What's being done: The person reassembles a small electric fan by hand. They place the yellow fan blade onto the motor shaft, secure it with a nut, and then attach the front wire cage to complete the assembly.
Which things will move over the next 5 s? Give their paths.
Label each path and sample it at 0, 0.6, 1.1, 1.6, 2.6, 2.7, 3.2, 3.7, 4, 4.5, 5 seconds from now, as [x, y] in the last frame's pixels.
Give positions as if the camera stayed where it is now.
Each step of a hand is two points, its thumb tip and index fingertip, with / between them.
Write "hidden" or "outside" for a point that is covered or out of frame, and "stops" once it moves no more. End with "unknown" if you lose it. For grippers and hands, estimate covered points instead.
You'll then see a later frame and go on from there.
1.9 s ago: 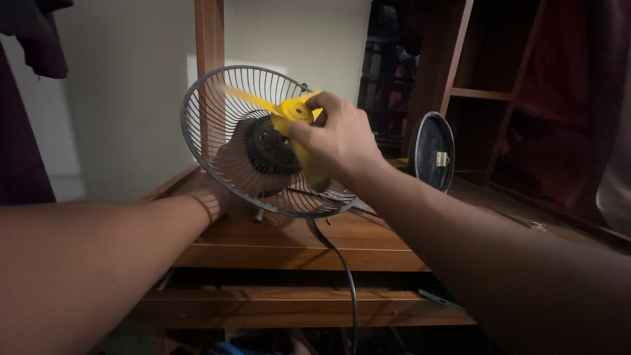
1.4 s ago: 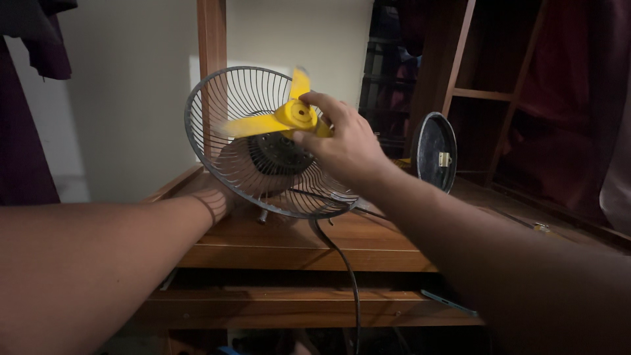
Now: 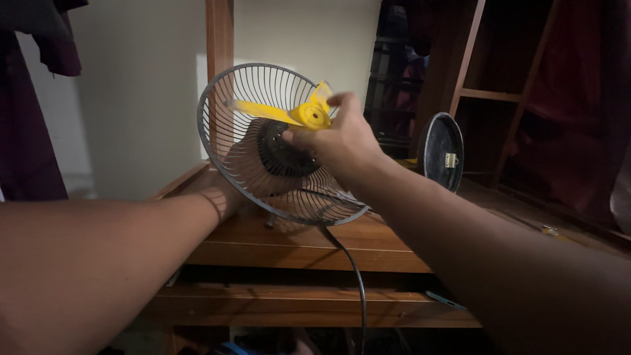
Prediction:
yellow three-blade fan propeller: [314, 116] [319, 117] [313, 118] [321, 125] [307, 117] [305, 119] [313, 129] [313, 132] [311, 134] [327, 121] [315, 121]
fan motor with rear wire cage: [286, 147] [292, 149] [288, 147] [294, 153] [289, 146] [287, 147] [297, 153] [295, 156] [293, 156] [297, 152] [288, 151]
left hand: [263, 117]/[304, 128] [308, 161]/[319, 135] [301, 171]/[308, 134] [310, 180]/[297, 134] [269, 112]/[305, 122] [270, 117]/[301, 127] [293, 142]/[309, 139] [306, 180]/[303, 147] [301, 180]/[301, 145] [306, 189]/[299, 136] [272, 120]/[297, 121]
right hand: [284, 131]/[330, 98] [287, 125]/[327, 95] [289, 136]/[316, 94] [289, 139]/[318, 108] [277, 124]/[322, 130] [280, 138]/[311, 137] [276, 133]/[317, 146] [283, 137]/[312, 146] [284, 144]/[310, 150] [296, 107]/[307, 135] [334, 108]/[307, 127]

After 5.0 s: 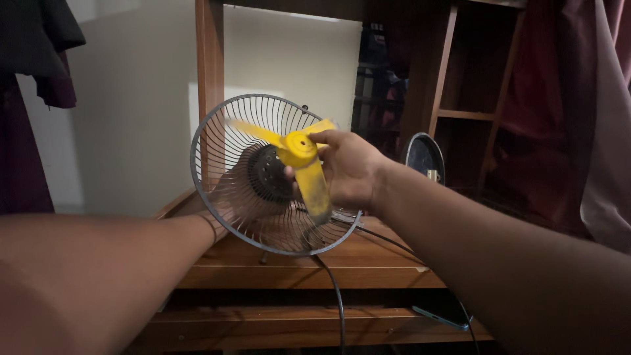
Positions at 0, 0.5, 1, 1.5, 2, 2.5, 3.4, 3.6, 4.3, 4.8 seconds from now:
yellow three-blade fan propeller: [300, 147] [299, 154] [300, 149] [298, 147] [302, 144] [301, 146] [328, 151] [314, 149] [291, 146] [288, 142]
fan motor with rear wire cage: [275, 175] [277, 176] [274, 175] [270, 173] [276, 175] [276, 174] [275, 168] [275, 171] [262, 171] [265, 171]
left hand: [259, 146]/[284, 146] [292, 198]/[292, 178] [292, 203]/[281, 165] [274, 160]/[286, 161] [256, 148]/[284, 150] [296, 209]/[285, 167] [269, 155]/[286, 152] [258, 139]/[293, 152] [244, 149]/[276, 155] [245, 145]/[276, 148]
right hand: [317, 135]/[293, 152] [311, 138]/[296, 160] [311, 135]/[294, 151] [317, 153]/[303, 158] [313, 155]/[301, 156] [322, 145]/[302, 146] [346, 149]/[320, 149] [337, 135]/[306, 146] [310, 145]/[292, 156] [309, 145]/[295, 153]

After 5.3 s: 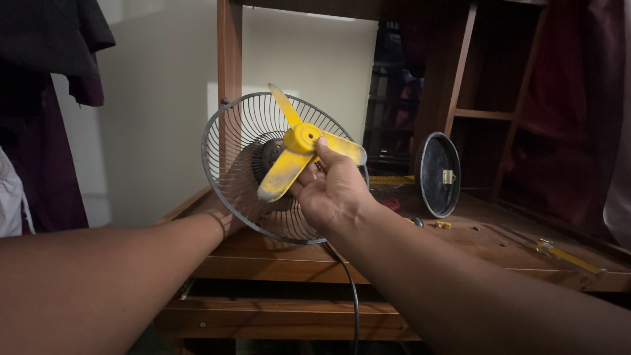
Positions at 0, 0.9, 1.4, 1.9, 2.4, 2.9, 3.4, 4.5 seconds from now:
yellow three-blade fan propeller: [306, 138] [294, 146] [304, 153] [301, 152] [298, 161] [307, 156] [312, 154] [321, 157]
fan motor with rear wire cage: [281, 166] [278, 165] [286, 172] [286, 170] [285, 176] [289, 174] [294, 168] [298, 168]
left hand: [258, 142]/[284, 145] [264, 152]/[285, 149] [294, 199]/[295, 169] [283, 180]/[282, 161] [257, 136]/[295, 141] [284, 181]/[287, 153] [284, 165]/[290, 146] [309, 209]/[277, 144]
right hand: [325, 142]/[314, 148] [300, 146]/[320, 165] [280, 154]/[310, 154] [274, 163]/[307, 151] [279, 147]/[319, 182] [281, 163]/[319, 155] [302, 156]/[327, 145] [331, 176]/[331, 189]

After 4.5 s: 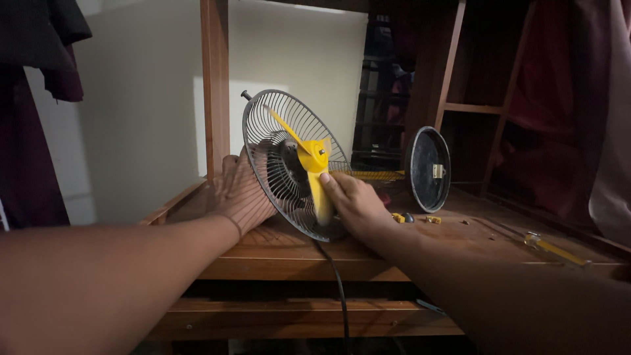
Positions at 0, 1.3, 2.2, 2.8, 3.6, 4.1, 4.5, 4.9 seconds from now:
small black nut: [409, 218] hidden [323, 150] [317, 146] [325, 149] stops
left hand: [302, 207]/[269, 140] [286, 179]/[256, 152] [291, 199]/[260, 152] [291, 196]/[257, 149] [239, 104]/[249, 117] [300, 124]/[299, 118] [305, 160]/[297, 138] [306, 160]/[299, 142]
right hand: [324, 174]/[324, 187] [381, 205]/[384, 207] [323, 149]/[328, 143] [313, 150]/[315, 142] [320, 154]/[324, 144] [320, 154]/[325, 144] [322, 152]/[326, 146] [322, 151]/[323, 142]

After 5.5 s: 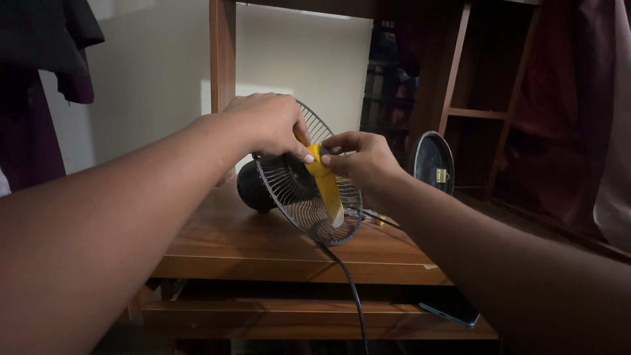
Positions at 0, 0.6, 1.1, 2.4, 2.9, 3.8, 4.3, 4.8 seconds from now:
right hand: [323, 157]/[323, 149] [321, 153]/[324, 150] [322, 143]/[329, 156] [321, 155]/[333, 158] [329, 160]/[324, 151] [317, 148]/[334, 151] [320, 160]/[321, 148] [323, 155]/[326, 149]

